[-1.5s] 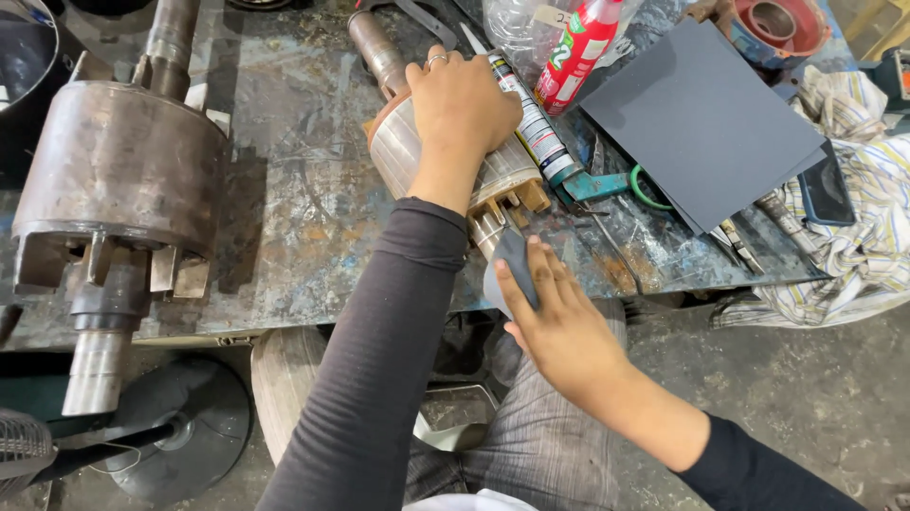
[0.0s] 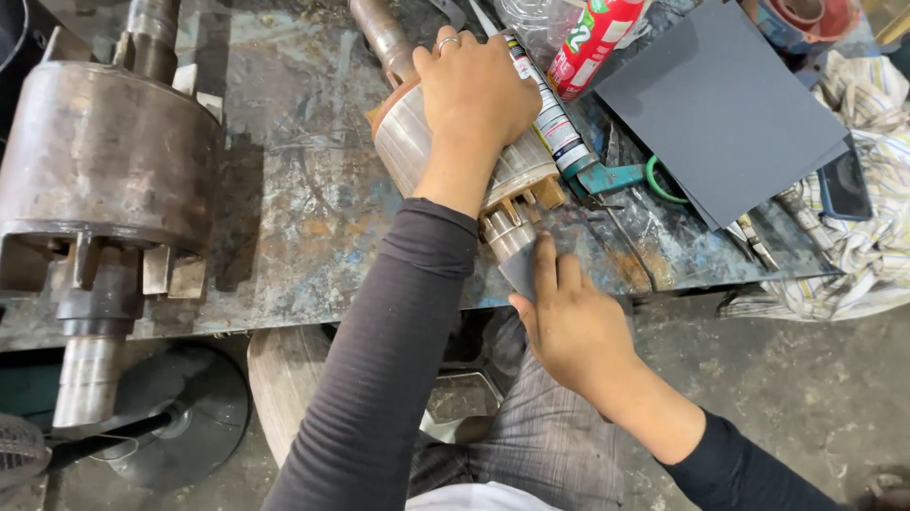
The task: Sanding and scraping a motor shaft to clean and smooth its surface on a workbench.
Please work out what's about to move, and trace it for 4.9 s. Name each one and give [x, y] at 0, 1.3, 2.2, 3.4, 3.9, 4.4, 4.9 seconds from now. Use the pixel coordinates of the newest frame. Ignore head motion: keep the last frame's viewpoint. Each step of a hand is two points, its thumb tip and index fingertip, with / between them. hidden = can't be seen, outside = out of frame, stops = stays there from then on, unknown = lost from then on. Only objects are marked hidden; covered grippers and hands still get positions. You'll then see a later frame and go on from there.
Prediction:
small motor rotor with shaft and copper-coloured fins: [469, 150] [521, 128] [511, 138] [505, 148] [507, 143] stops
small piece of grey sandpaper: [532, 270] [582, 257] [553, 232] [577, 267] [574, 260] [571, 256] [553, 251]
left hand: [530, 82]/[500, 57] [604, 43]/[580, 57] [550, 59]/[538, 71] [529, 64]/[522, 82] [538, 62]/[530, 78] [542, 63]/[534, 77] [550, 58]/[538, 68]
right hand: [511, 293]/[543, 235] [559, 269]/[596, 223] [531, 240]/[572, 200] [548, 223]/[553, 203] [517, 227]/[542, 200] [509, 233]/[567, 243] [508, 238]/[555, 238]

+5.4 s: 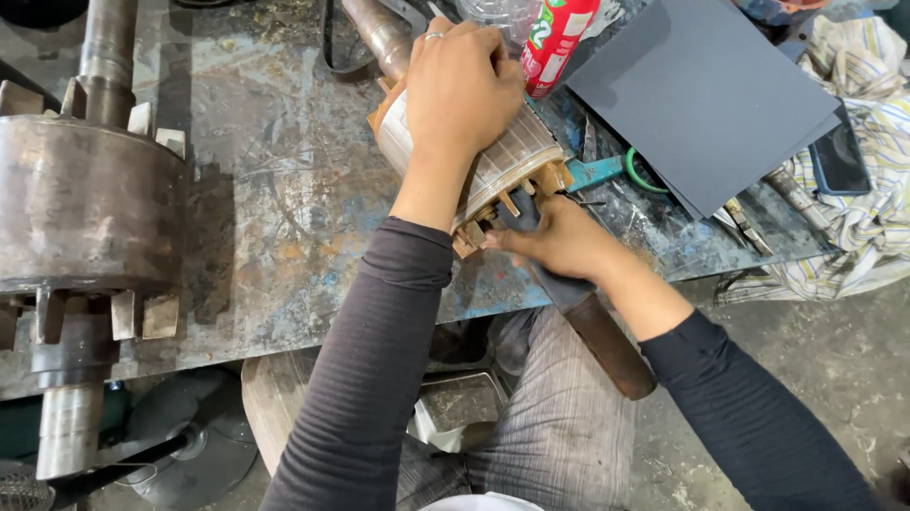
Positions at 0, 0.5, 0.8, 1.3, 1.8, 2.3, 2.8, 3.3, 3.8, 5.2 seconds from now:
small piece of grey sandpaper: [549, 263] [528, 247] [518, 239] [540, 265] [544, 267] [548, 267] [537, 263] [534, 265] [541, 265] [567, 263]
left hand: [496, 67]/[489, 83] [496, 68]/[494, 78] [547, 131]/[538, 102] [524, 163]/[530, 124] [512, 122]/[517, 94] [509, 87]/[511, 64] [495, 88]/[504, 65] [480, 95]/[493, 69] [472, 97]/[486, 70] [470, 105]/[484, 79]
right hand: [487, 239]/[530, 237] [489, 247]/[531, 204] [486, 235]/[527, 224] [486, 238]/[503, 249] [516, 276]/[560, 227] [513, 230]/[541, 228] [508, 219]/[533, 232] [498, 220]/[532, 237] [508, 210]/[522, 229] [527, 211]/[519, 241]

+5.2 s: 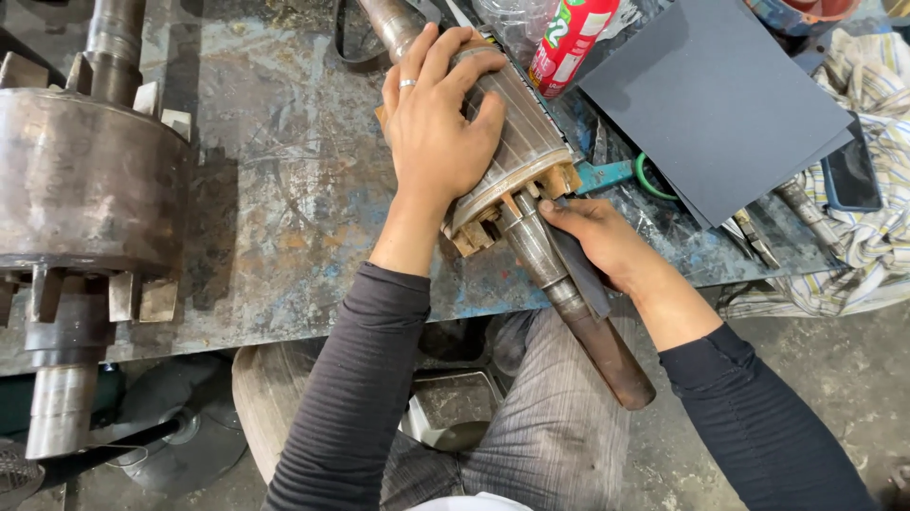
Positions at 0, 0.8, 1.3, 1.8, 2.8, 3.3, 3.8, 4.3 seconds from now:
small motor rotor with shaft and copper-coloured fins: [486, 145] [487, 146] [494, 145] [496, 146] [426, 176] [424, 175] [429, 175] [433, 171]
small piece of grey sandpaper: [576, 261] [573, 260] [576, 258] [578, 261] [482, 324] [491, 329] [506, 327] [511, 307]
left hand: [488, 95]/[503, 68] [485, 94]/[503, 66] [482, 96]/[502, 68] [481, 96]/[501, 67] [420, 117]/[391, 76] [408, 116]/[392, 79] [426, 111]/[402, 70] [434, 106]/[410, 71]
right hand: [539, 207]/[529, 237] [533, 208]/[525, 238] [530, 218]/[506, 236] [537, 206]/[513, 237] [430, 270]/[482, 293] [435, 272]/[476, 270] [441, 274]/[480, 275] [445, 271]/[453, 285]

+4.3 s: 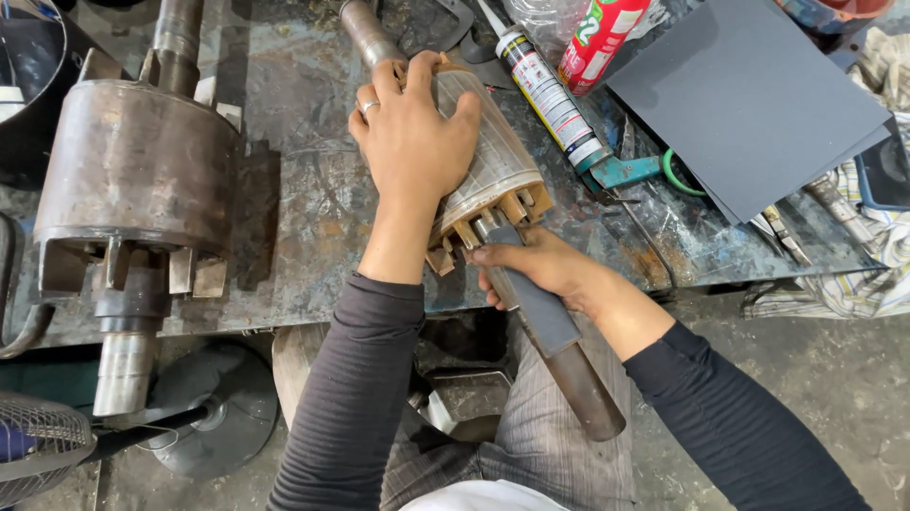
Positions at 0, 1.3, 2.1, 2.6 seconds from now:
small motor rotor with shaft and copper-coloured fins: [462, 162] [459, 161] [471, 153] [484, 151]
small piece of grey sandpaper: [535, 294] [521, 307] [551, 288] [556, 288]
left hand: [466, 99]/[443, 66] [483, 93]/[442, 68] [512, 87]/[469, 61] [522, 95]/[493, 52]
right hand: [472, 257]/[478, 272] [474, 267]/[523, 219] [495, 251]/[508, 250] [503, 255]/[508, 275]

